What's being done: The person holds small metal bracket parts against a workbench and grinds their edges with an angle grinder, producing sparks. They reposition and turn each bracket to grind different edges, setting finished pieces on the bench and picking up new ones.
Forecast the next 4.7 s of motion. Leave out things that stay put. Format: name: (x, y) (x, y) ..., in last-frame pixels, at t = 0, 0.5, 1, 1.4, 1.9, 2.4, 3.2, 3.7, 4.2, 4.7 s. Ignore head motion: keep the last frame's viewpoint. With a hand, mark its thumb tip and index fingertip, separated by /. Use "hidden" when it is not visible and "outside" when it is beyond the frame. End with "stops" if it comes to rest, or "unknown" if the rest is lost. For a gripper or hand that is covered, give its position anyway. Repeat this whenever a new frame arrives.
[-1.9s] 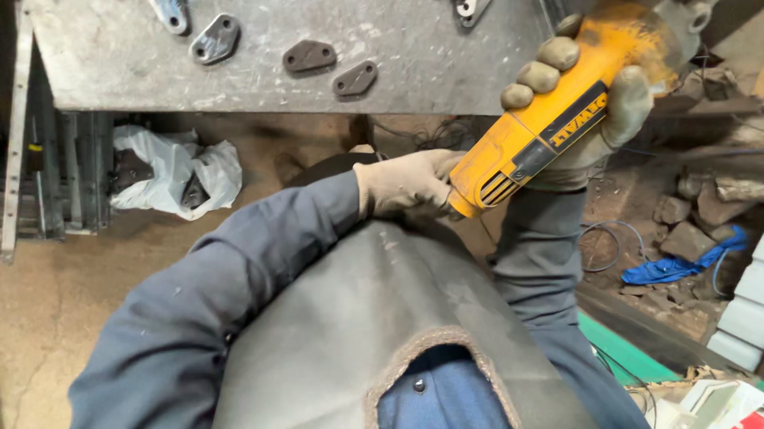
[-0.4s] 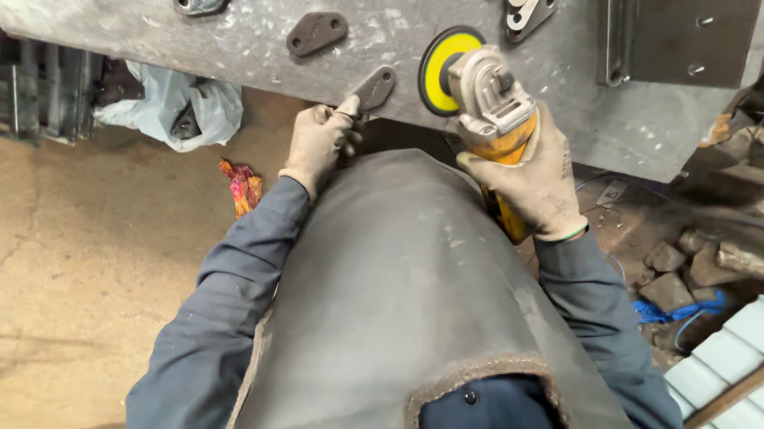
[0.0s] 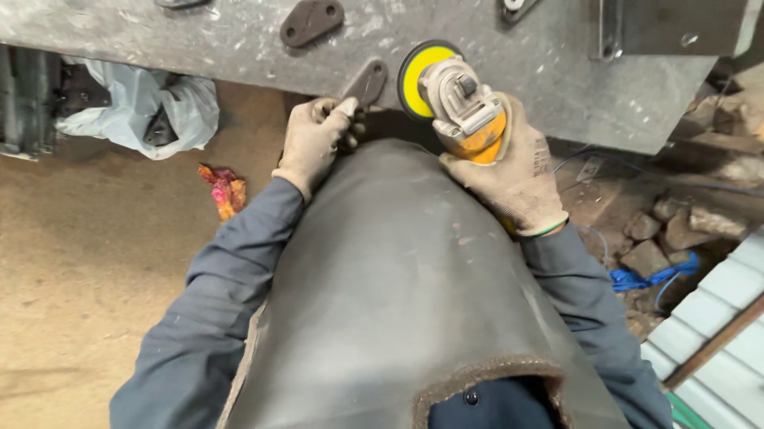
yellow angle grinder: (474, 129) (449, 108) (442, 111) (438, 116) (441, 112) (435, 113) (437, 95) (422, 102) (428, 86) (432, 101)
small two-hole metal bracket: (363, 87) (356, 85) (354, 89) (353, 89) (354, 89) (349, 91) stops
left hand: (365, 85)/(372, 101) (352, 98)/(356, 114) (353, 104)/(356, 122) (354, 103)/(356, 122) (352, 102)/(356, 120) (354, 99)/(358, 119) (357, 100)/(354, 127) (357, 101)/(348, 128) (356, 99)/(355, 125) (356, 100)/(359, 120)
right hand: (445, 160)/(485, 96) (433, 144)/(465, 71) (432, 145)/(456, 73) (431, 152)/(449, 80) (434, 147)/(456, 77) (429, 146)/(450, 75) (422, 122)/(452, 54) (408, 129)/(433, 59) (404, 109)/(437, 43) (420, 132)/(448, 64)

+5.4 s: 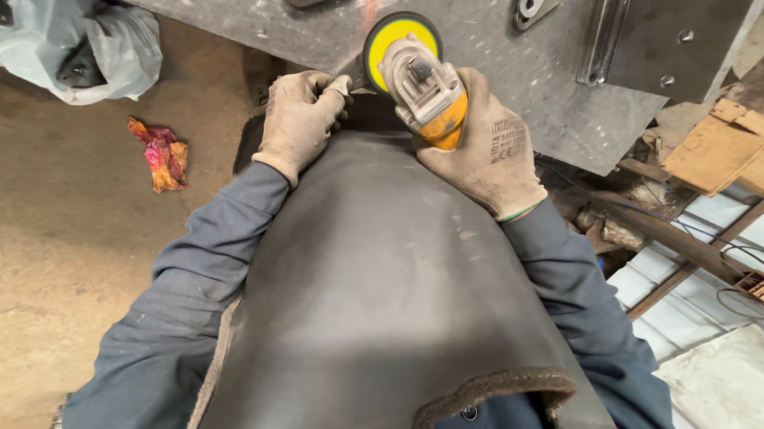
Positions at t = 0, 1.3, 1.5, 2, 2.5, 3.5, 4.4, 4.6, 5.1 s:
yellow angle grinder: (434, 105) (439, 90) (427, 86) (430, 80) (452, 71) (481, 71) (584, 117) (584, 120) (579, 120)
small two-hole metal bracket: (353, 70) (359, 69) (352, 68) (358, 71) (364, 66) (362, 64) (367, 43) (359, 24) (373, 39)
left hand: (347, 81)/(347, 101) (346, 81)/(346, 103) (349, 78)/(344, 100) (353, 75)/(342, 107) (350, 79)/(348, 103) (348, 76)/(353, 97) (401, 123)/(397, 124) (362, 62)/(382, 28) (382, 60)/(361, 43)
right hand: (419, 139)/(457, 73) (420, 122)/(458, 53) (409, 122)/(447, 48) (408, 110)/(451, 39) (421, 101)/(467, 31) (440, 101)/(491, 38) (562, 126)/(588, 89) (561, 131)/(588, 96) (554, 130)/(581, 94)

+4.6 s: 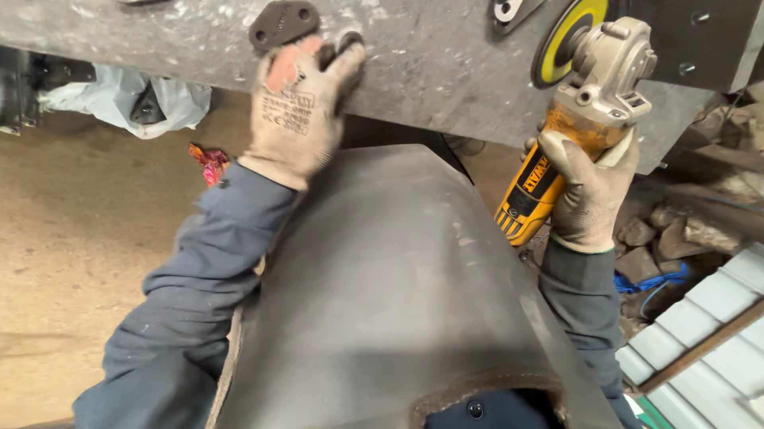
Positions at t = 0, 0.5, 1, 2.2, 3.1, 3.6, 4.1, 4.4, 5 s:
yellow angle grinder: (583, 123) (577, 123) (563, 114) (432, 122) (449, 119) (442, 124) (446, 123) (426, 121) (420, 116)
small two-hole metal bracket: (343, 50) (363, 60) (361, 67) (357, 98) (367, 94) (364, 94) (364, 93) (359, 97) (358, 98)
left hand: (343, 87)/(358, 53) (368, 81)/(346, 68) (339, 80)/(339, 118) (350, 110)/(354, 132) (348, 115)/(353, 135) (349, 109)/(354, 131) (351, 108)/(355, 131) (350, 111)/(352, 134) (352, 112)/(354, 137)
right hand: (555, 137)/(588, 95) (547, 136)/(581, 93) (528, 133)/(565, 80) (419, 158)/(450, 88) (425, 147)/(465, 86) (423, 157)/(457, 92) (424, 153)/(464, 89) (412, 156)/(439, 88) (413, 155)/(437, 83)

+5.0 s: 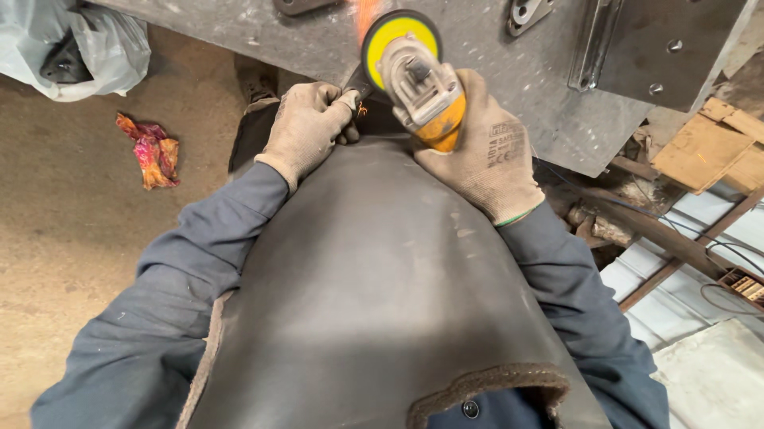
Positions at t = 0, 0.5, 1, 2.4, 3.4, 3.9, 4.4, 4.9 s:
yellow angle grinder: (433, 106) (439, 92) (461, 81) (446, 106) (587, 111) (582, 112) (572, 108) (563, 110)
small two-hole metal bracket: (357, 81) (364, 81) (369, 77) (362, 79) (337, 44) hidden hidden hidden
small two-hole metal bracket: (303, 5) (303, 5) (303, 5) (303, 5) (303, 5) (303, 5) (348, 43) (345, 53)
left hand: (356, 95)/(353, 122) (358, 94)/(352, 123) (357, 94)/(354, 121) (356, 90)/(356, 113) (314, 77)/(328, 88) outside/(235, 13) (347, 72)/(325, 39) (323, 64)/(320, 99)
right hand: (421, 145)/(456, 75) (418, 118)/(463, 56) (436, 110)/(480, 44) (426, 140)/(468, 72) (573, 125)/(586, 88) (567, 129)/(581, 91) (550, 123)/(574, 84) (533, 126)/(561, 80)

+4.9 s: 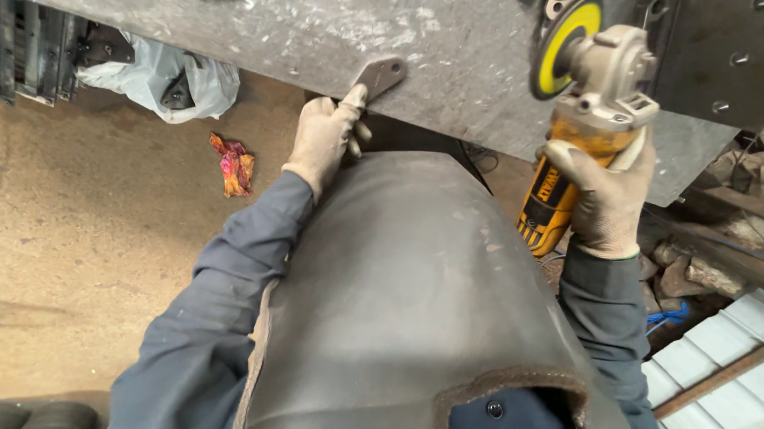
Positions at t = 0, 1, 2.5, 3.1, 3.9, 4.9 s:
yellow angle grinder: (594, 131) (466, 137) (463, 138) (469, 128) (455, 123) (504, 111)
small two-hole metal bracket: (377, 79) (389, 103) (387, 103) (394, 102) (388, 103) (401, 101)
left hand: (359, 89)/(357, 120) (386, 117)/(386, 138) stops
right hand: (559, 147)/(594, 100) (450, 169)/(489, 108) (448, 173)/(484, 111) (448, 157)/(494, 95) (442, 155)/(476, 91) (470, 138)/(524, 84)

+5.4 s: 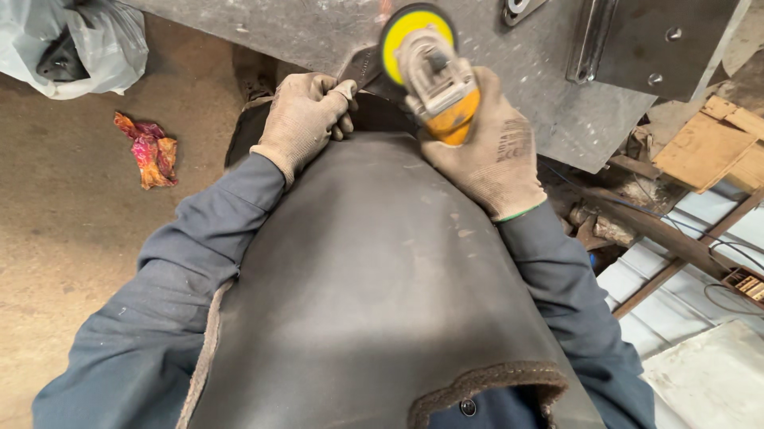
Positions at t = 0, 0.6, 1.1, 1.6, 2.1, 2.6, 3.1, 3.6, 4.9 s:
yellow angle grinder: (446, 101) (440, 104) (434, 103) (428, 102) (432, 95) (424, 94) (418, 93) (421, 94) (441, 82)
right hand: (425, 132)/(467, 69) (422, 140)/(461, 71) (422, 138)/(459, 70) (415, 136)/(451, 69) (415, 128)/(454, 60) (407, 125)/(446, 59) (403, 124)/(439, 56) (408, 125)/(445, 58) (419, 114)/(461, 48)

